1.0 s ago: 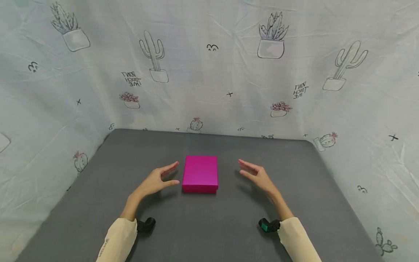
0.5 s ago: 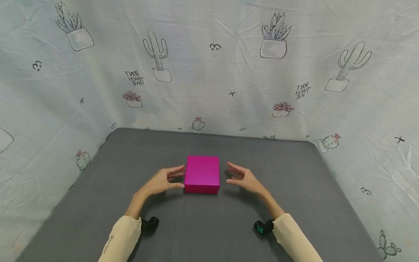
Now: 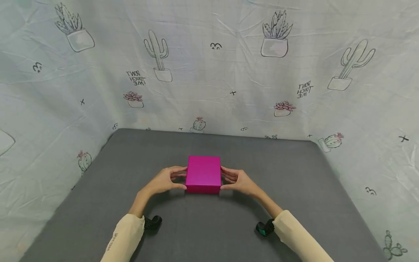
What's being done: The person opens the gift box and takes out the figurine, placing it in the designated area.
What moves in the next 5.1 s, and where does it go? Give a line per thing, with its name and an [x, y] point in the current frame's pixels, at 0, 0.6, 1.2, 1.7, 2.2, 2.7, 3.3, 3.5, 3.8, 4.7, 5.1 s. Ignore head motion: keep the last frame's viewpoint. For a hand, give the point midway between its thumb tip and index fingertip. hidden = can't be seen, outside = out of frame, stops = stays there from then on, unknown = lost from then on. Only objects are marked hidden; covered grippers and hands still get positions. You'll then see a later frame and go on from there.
magenta square box lid: [204, 172] [203, 172] [203, 171] [203, 170] [202, 161] [190, 159] [166, 161] [162, 161] [156, 162] [151, 164] [149, 164]
left hand: [184, 179] [184, 178] [184, 177] [185, 175] [183, 167] [170, 165] [144, 169] [142, 169] [136, 172] [129, 172] [126, 171]
right hand: [219, 179] [218, 179] [218, 178] [218, 175] [218, 167] [206, 164] [182, 164] [178, 164] [169, 163] [166, 156] [166, 158]

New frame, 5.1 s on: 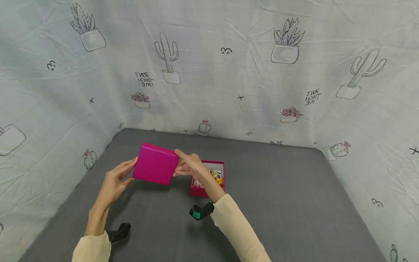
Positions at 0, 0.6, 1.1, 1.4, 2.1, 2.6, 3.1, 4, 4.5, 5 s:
magenta square box lid: [156, 164] [156, 164] [156, 165] [155, 167] [146, 172] [147, 172] [148, 174] stops
left hand: [132, 171] [132, 168] [136, 175] [135, 178] [126, 184] [127, 185] [127, 186] [118, 185] [141, 175] [163, 177]
right hand: [172, 160] [170, 163] [169, 165] [166, 171] [156, 180] [156, 181] [156, 183] [161, 176] [200, 172] [220, 169]

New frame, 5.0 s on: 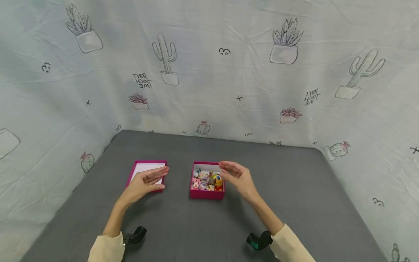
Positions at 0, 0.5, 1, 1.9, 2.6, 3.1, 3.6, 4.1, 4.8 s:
yellow Winnie the Pooh figurine: [219, 184] [219, 184] [219, 184] [219, 184] [219, 185] [218, 185] [218, 185] [218, 180] [230, 171]
left hand: [162, 178] [184, 182] [188, 187] [189, 186] [191, 184] stops
right hand: [219, 170] [222, 178] [219, 184] [215, 189] [217, 187] [218, 188] [218, 188] [216, 184] [228, 173]

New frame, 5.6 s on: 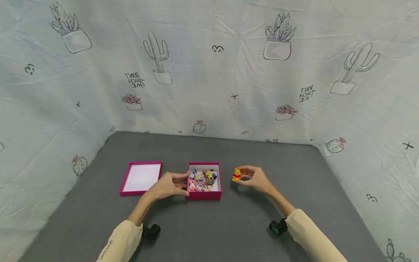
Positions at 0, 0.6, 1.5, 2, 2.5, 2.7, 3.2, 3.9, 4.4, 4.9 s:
right hand: [235, 177] [229, 178] [229, 178] [231, 177] [232, 176] [234, 176] [238, 167] [217, 181] [207, 183] [205, 186]

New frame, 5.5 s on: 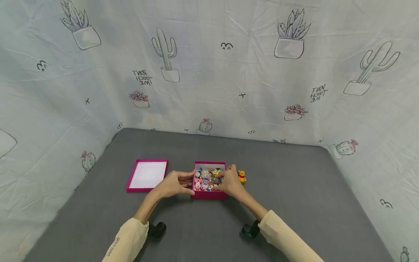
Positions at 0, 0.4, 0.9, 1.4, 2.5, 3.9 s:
small green and brown figurine: [216, 183] [216, 183] [218, 176] [222, 170] [240, 176] [258, 182]
right hand: [211, 186] [214, 187] [216, 176] [221, 168] [235, 177] [255, 183]

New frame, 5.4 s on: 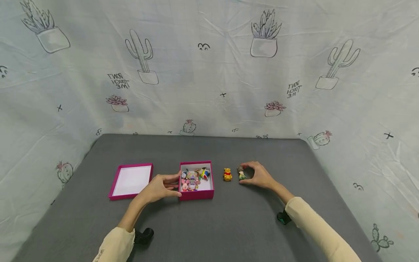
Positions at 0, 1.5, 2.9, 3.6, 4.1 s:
right hand: [239, 176] [234, 175] [236, 172] [239, 166] [217, 170]

